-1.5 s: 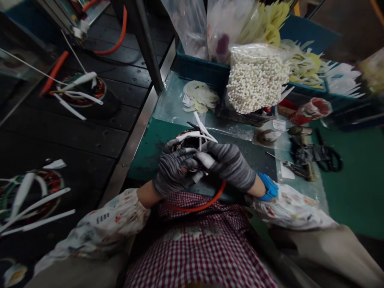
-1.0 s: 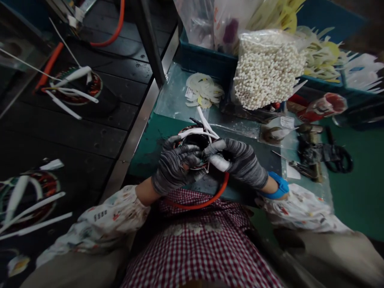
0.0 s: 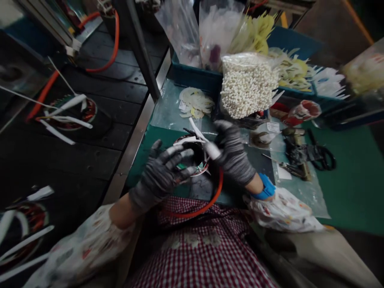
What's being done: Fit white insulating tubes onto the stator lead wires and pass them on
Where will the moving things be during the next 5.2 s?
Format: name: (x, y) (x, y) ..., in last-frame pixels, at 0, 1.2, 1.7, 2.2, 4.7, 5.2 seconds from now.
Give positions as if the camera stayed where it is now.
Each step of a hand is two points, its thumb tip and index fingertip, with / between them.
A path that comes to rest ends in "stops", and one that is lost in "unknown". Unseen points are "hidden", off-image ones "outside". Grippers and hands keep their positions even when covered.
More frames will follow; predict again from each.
stator with white sleeved leads and orange cable: (192, 156) (194, 149) (196, 150) (197, 149) (193, 151) (198, 166)
small grey thread snips: (266, 138) (266, 138) (266, 138) (266, 138) (281, 134) (216, 192)
left hand: (183, 167)/(193, 163) (189, 161)/(188, 162) (193, 162)/(193, 161) (198, 169)/(194, 161) (190, 138)/(185, 132) unknown
right hand: (205, 143)/(207, 128) (215, 101)/(215, 99) (241, 157)/(245, 160) (227, 194)/(212, 188) (267, 136)/(271, 136) (212, 196)/(210, 184)

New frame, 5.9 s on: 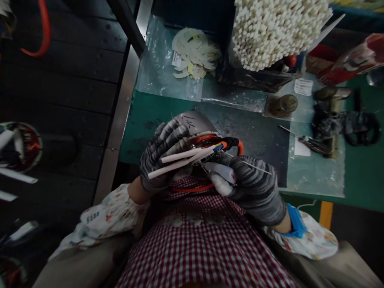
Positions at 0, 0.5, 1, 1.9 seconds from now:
stator with white sleeved leads and orange cable: (196, 144) (224, 140) (232, 129) (219, 133)
small grey thread snips: (220, 171) (248, 159) (258, 139) (314, 95)
left hand: (186, 165)/(191, 139) (230, 128)/(232, 109) (254, 106)/(242, 101) (213, 125)/(217, 102)
right hand: (212, 170)/(208, 163) (231, 159)/(237, 155) (237, 144)/(243, 135) (304, 97)/(324, 75)

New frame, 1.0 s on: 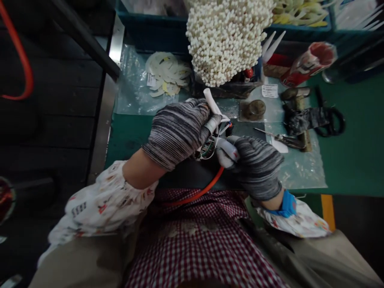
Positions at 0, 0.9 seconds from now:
stator with white sleeved leads and orange cable: (207, 140) (196, 145)
small grey thread snips: (227, 149) (263, 103)
left hand: (220, 118)/(212, 113) (189, 138)/(190, 117)
right hand: (216, 153)/(221, 142) (269, 102)/(281, 81)

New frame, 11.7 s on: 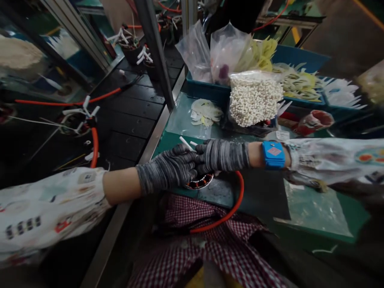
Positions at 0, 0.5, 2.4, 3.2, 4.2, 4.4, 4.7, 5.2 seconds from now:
stator with white sleeved leads and orange cable: (198, 172) (196, 171) (196, 170) (196, 170) (191, 170) (195, 175) (201, 185) (203, 184)
curved green circuit board with thin wires: hidden hidden (221, 155) (224, 154) (188, 179) (190, 183) hidden hidden
left hand: (190, 169)/(196, 175) (198, 175)/(201, 163) (197, 124)/(194, 120) (173, 120)/(178, 115) (177, 176)/(175, 157) (198, 185)/(199, 151) (197, 208)/(200, 168) (203, 209)/(208, 169)
right hand: (202, 175)/(195, 176) (225, 173)/(223, 162) (227, 155)/(216, 158) (226, 160)/(219, 160) (190, 184)/(185, 177) (193, 188)/(188, 181) (203, 202)/(190, 200) (204, 201)/(195, 197)

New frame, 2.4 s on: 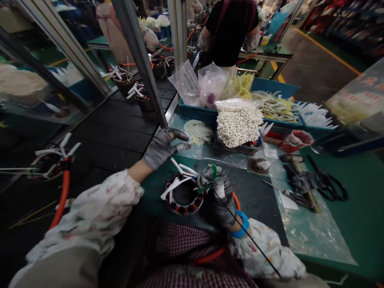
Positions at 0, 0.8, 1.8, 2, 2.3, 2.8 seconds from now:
stator with white sleeved leads and orange cable: (185, 196) (185, 196) (182, 194) (185, 199) (192, 210) (193, 210)
curved green circuit board with thin wires: (210, 178) (213, 177) (178, 204) (180, 208) hidden hidden
left hand: (189, 145)/(186, 141) (165, 142)/(170, 136) (166, 202)/(164, 180) (188, 210)/(189, 173) (187, 239)/(189, 192) (194, 240)/(197, 194)
right hand: (215, 178)/(206, 180) (214, 184)/(208, 183) (180, 209)/(176, 201) (183, 214)/(179, 206) (194, 229)/(181, 228) (195, 229)/(186, 224)

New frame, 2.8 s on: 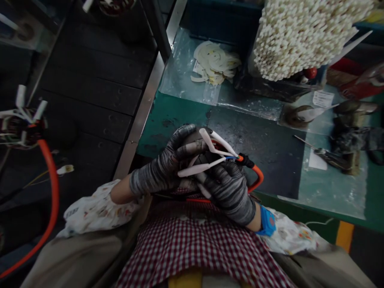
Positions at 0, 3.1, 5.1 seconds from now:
stator with white sleeved leads and orange cable: (201, 160) (206, 161) (214, 139)
left hand: (200, 186)/(207, 144) (205, 181)/(213, 145) (204, 137)/(204, 114)
right hand: (202, 177)/(193, 172) (221, 170)/(217, 154) (218, 137)/(209, 135)

